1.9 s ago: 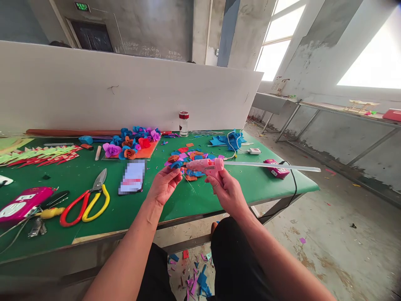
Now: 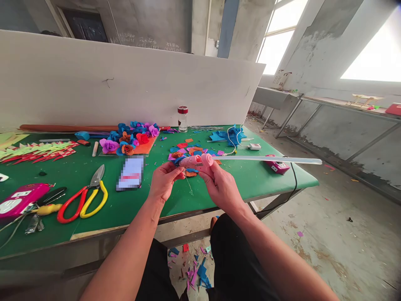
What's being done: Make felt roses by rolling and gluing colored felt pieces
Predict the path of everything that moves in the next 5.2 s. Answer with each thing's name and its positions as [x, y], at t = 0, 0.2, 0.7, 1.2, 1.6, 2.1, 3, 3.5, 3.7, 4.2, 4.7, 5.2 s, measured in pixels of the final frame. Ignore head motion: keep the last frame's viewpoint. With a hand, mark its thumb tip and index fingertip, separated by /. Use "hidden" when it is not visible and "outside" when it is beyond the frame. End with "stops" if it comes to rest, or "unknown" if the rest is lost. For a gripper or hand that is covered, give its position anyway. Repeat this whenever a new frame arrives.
pink hot glue gun: [200, 161] [200, 161] [201, 161] [205, 160] [212, 157] [221, 160] [227, 168] [236, 170] stops
right hand: [203, 173]/[200, 163] [202, 173]/[200, 162] [204, 173]/[201, 164] [207, 171]/[205, 167] [214, 162]/[213, 169] [222, 165]/[222, 169] [223, 162]/[220, 163] [185, 166]/[179, 163] [186, 165]/[181, 163] [186, 171]/[179, 162] [190, 164]/[185, 164] [194, 163]/[190, 170]

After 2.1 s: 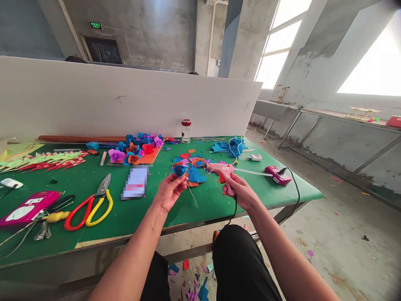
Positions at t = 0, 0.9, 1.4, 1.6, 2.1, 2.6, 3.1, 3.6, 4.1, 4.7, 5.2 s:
pink hot glue gun: [223, 171] [230, 178] [238, 181] stops
blue, pink and orange felt rose on wire stem: [180, 170] [181, 170] [179, 169] [181, 170] [182, 171] [182, 172] [181, 171] [185, 170] [188, 172] [187, 175] [193, 171]
left hand: [187, 176]/[183, 175] [188, 176]/[184, 175] [185, 176]/[182, 174] [186, 176]/[183, 173] [188, 176]/[183, 174] [187, 178]/[184, 173] [187, 176]/[183, 172] [191, 178]/[186, 171] [194, 178]/[187, 172] [195, 181]/[189, 172] [192, 179]/[190, 175]
right hand: [224, 175]/[225, 180] [225, 172]/[222, 174] [189, 176]/[183, 173] [190, 175]/[185, 173] [190, 181]/[184, 172] [193, 174]/[189, 174] [198, 173]/[193, 180] [197, 172]/[188, 174] [200, 173]/[193, 172] [191, 181]/[194, 178] [196, 175]/[198, 175]

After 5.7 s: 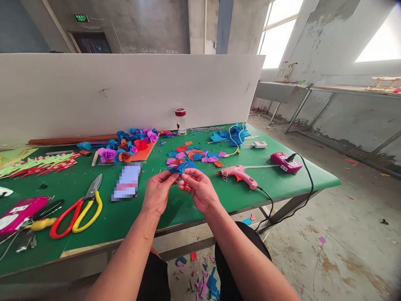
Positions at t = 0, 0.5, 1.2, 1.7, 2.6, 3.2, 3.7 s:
blue, pink and orange felt rose on wire stem: [181, 168] [180, 169] [182, 165] [192, 165] [180, 171] [191, 176] [186, 183]
left hand: [181, 173]/[180, 172] [181, 173]/[178, 172] [181, 174]/[180, 171] [167, 183]/[165, 175] [169, 180]/[172, 179] [150, 180]/[157, 180] [173, 186]/[177, 195]
right hand: [183, 175]/[186, 173] [180, 177]/[184, 174] [186, 171]/[186, 169] [190, 173]/[190, 169] [183, 180]/[185, 178] [192, 181]/[190, 172] [188, 185]/[193, 179]

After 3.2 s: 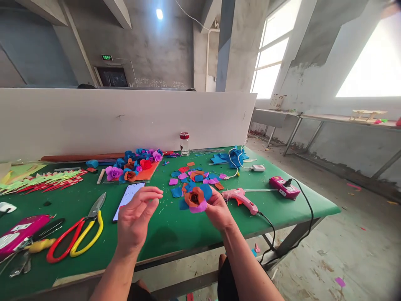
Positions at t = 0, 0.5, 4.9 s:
blue, pink and orange felt rose on wire stem: [197, 197] [192, 205] [212, 295]
left hand: [161, 201]/[166, 200] [181, 207]/[184, 217] unknown
right hand: [198, 203]/[196, 194] [194, 206]/[198, 201] [210, 272]/[207, 277]

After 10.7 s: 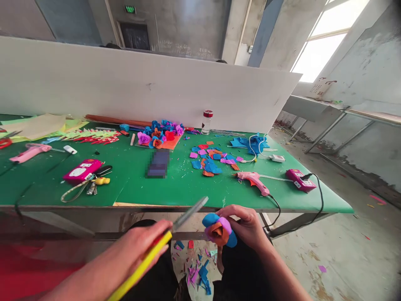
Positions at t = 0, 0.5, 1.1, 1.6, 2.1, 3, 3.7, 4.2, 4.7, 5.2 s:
blue, pink and orange felt rose on wire stem: [219, 231] [216, 142] [214, 145] [208, 149] [195, 149] [199, 153] [200, 156] [202, 156] [190, 158] [189, 155]
right hand: [222, 217]/[221, 221] [211, 149]/[211, 151] [210, 154]/[209, 159] [207, 155]/[208, 162] [218, 152]/[216, 159] [208, 154]/[207, 163] [205, 158]/[202, 158] [212, 161]/[211, 159] [205, 158]/[199, 172] [204, 160]/[199, 169]

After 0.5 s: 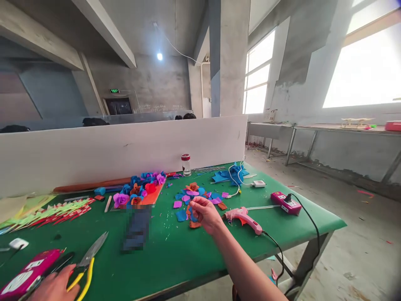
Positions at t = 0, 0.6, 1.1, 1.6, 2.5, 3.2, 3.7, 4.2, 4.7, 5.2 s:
blue, pink and orange felt rose on wire stem: [195, 193] [194, 197] [190, 201] [177, 204] [181, 210] [183, 213] [184, 212] [171, 219] [170, 216] [175, 219]
right hand: [190, 203]/[193, 203] [191, 209]/[192, 213] [189, 210]/[193, 217] [200, 203]/[201, 210] [189, 209]/[191, 219] [187, 215]/[184, 215] [194, 218]/[192, 216] [185, 217]/[183, 236] [184, 220]/[182, 232] [184, 219]/[186, 230]

